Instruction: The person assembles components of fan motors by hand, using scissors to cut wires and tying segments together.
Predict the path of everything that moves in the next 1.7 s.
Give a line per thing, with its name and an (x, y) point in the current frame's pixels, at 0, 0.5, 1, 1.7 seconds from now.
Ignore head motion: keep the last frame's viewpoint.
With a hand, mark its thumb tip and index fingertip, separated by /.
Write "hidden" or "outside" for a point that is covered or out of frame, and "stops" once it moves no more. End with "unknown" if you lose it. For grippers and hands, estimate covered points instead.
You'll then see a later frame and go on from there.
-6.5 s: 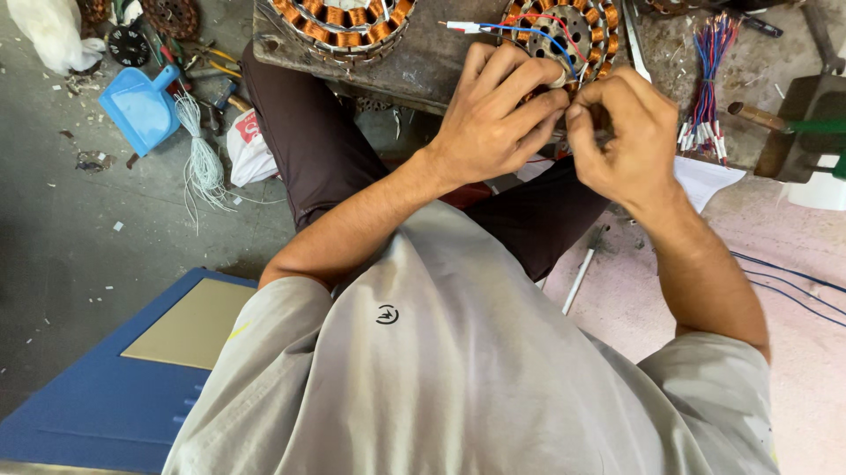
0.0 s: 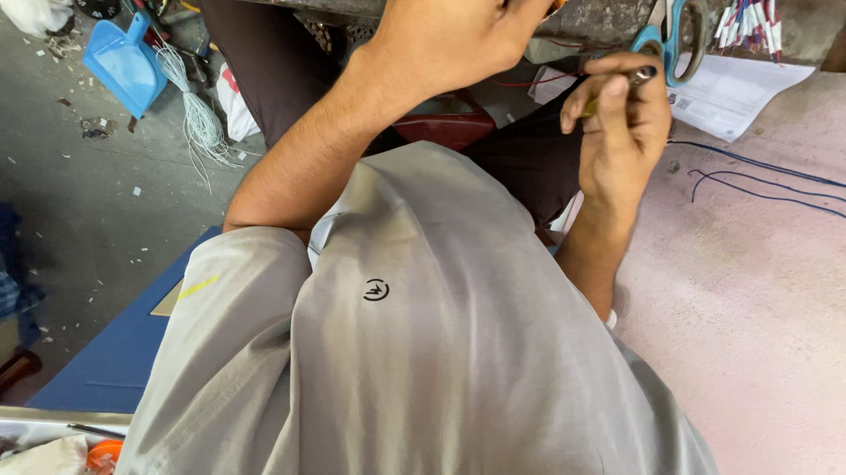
yellow lighter with metal top: (621, 87) (590, 56) hidden hidden
right hand: (632, 77)/(603, 68) (612, 45)/(587, 42) (594, 33)/(627, 26) (583, 38)/(638, 19)

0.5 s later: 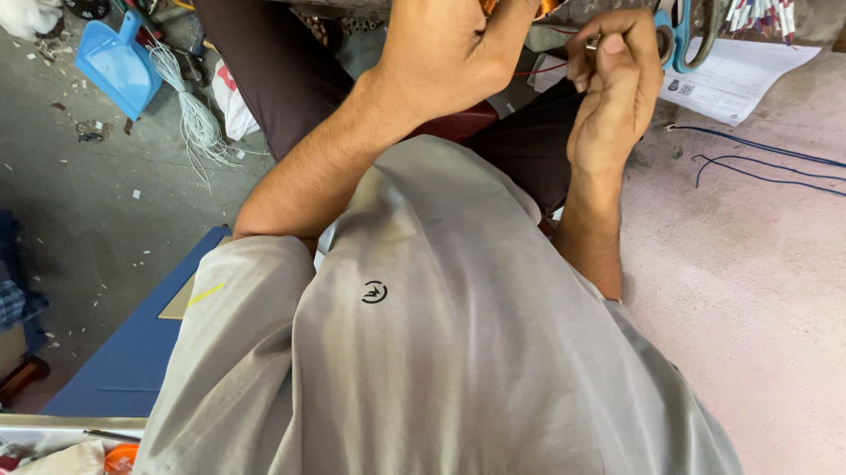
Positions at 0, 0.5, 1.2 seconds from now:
right hand: (616, 36)/(590, 33) (597, 23)/(632, 15) (586, 28)/(644, 7)

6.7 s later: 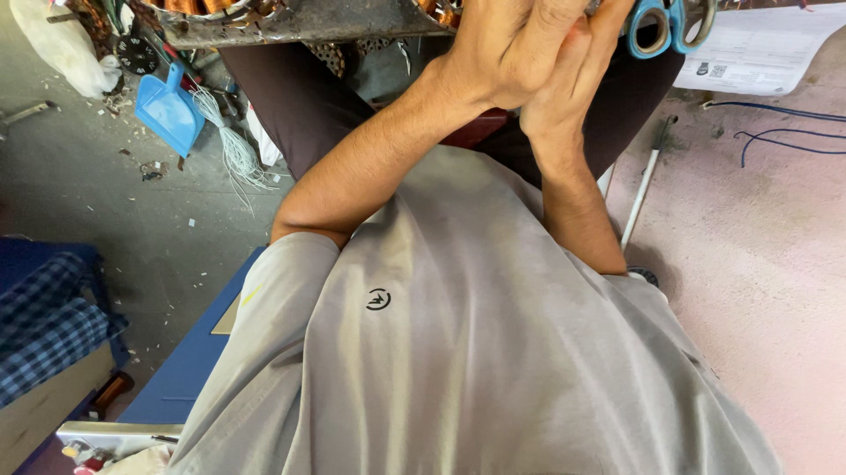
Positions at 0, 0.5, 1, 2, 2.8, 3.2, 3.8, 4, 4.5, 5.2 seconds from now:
copper-wound fan motor stator with lead wires: hidden hidden (447, 12) outside outside outside outside outside outside outside
right hand: (564, 23)/outside (576, 21)/outside (563, 13)/outside outside outside (555, 31)/(561, 27) outside outside (538, 32)/(550, 26) (546, 2)/outside

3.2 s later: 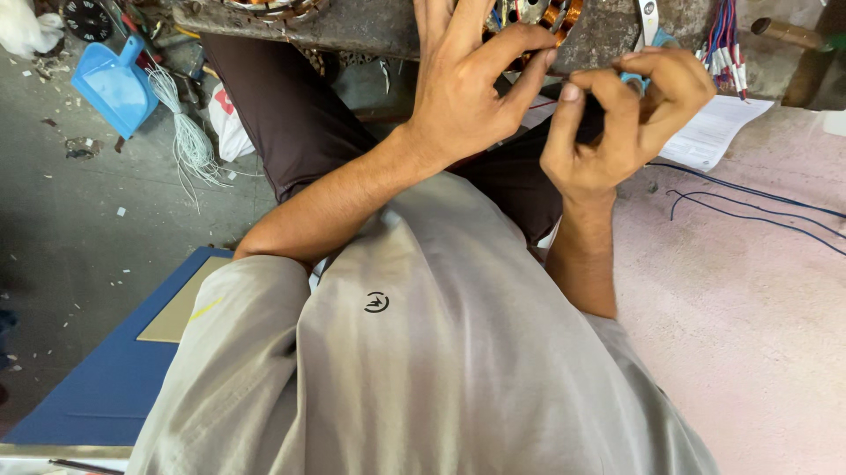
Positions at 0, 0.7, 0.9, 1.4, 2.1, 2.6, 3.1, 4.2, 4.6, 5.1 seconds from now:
left hand: (549, 54)/(542, 39) (539, 57)/(543, 43) (545, 54)/(543, 45) (549, 53)/(546, 40) (544, 63)/(552, 40) (545, 71)/(558, 46) (551, 72)/(557, 53) (547, 77)/(559, 55) stops
right hand: (573, 83)/(578, 80) (593, 21)/(606, 10) (583, 44)/(596, 42) (559, 80)/(571, 77) (570, 56)/(578, 53) (594, 73)/(590, 61) (607, 34)/outside (595, 27)/outside (578, 84)/(649, 32) (575, 78)/(616, 48)

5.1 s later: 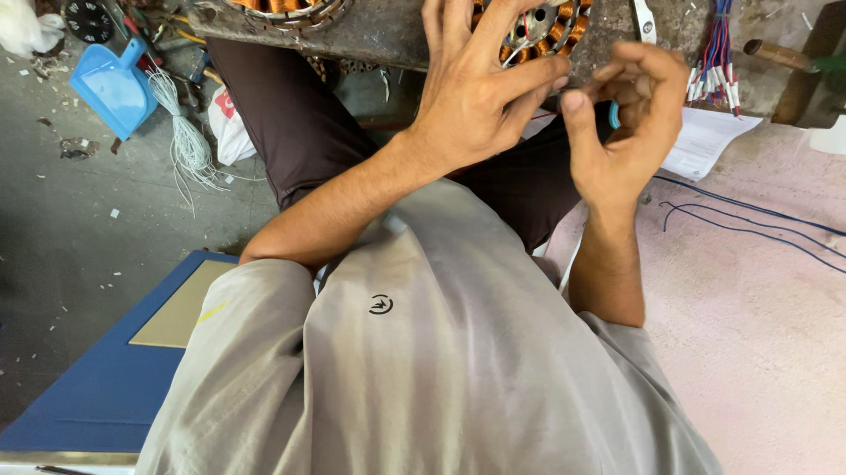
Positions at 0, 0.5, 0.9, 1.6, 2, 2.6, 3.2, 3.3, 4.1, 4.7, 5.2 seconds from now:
right hand: (577, 87)/(617, 59) (563, 85)/(578, 82) (579, 72)/(581, 73) (594, 70)/(585, 65) (568, 88)/(578, 76) (573, 80)/(582, 78) (611, 78)/(624, 56) (589, 78)/(610, 67) (570, 88)/(604, 74) (614, 82)/(601, 88) (591, 73)/(608, 69)

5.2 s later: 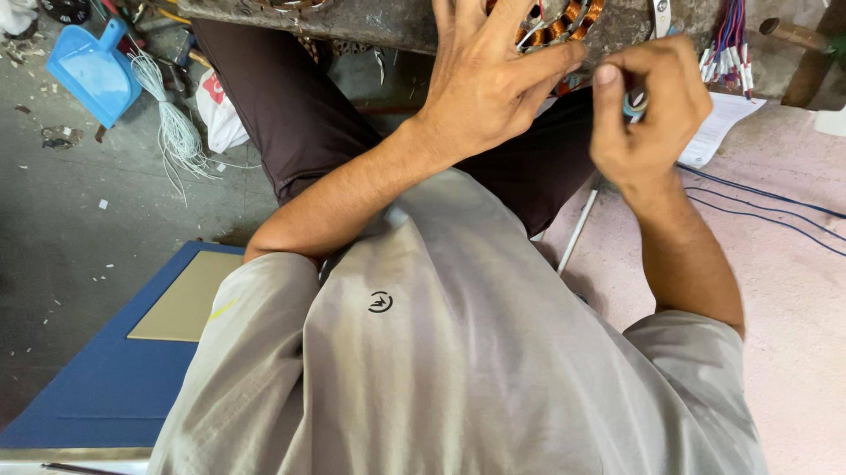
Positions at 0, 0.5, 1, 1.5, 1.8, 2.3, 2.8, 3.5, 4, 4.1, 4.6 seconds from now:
right hand: (602, 55)/(621, 50) (586, 67)/(605, 64) (605, 73)/(610, 66) (585, 73)/(604, 73) (577, 79)/(587, 76) (582, 64)/(610, 64) (621, 83)/(631, 66) (615, 86)/(623, 69) (603, 72)/(615, 70) (589, 76)/(598, 69) (594, 70)/(608, 70)

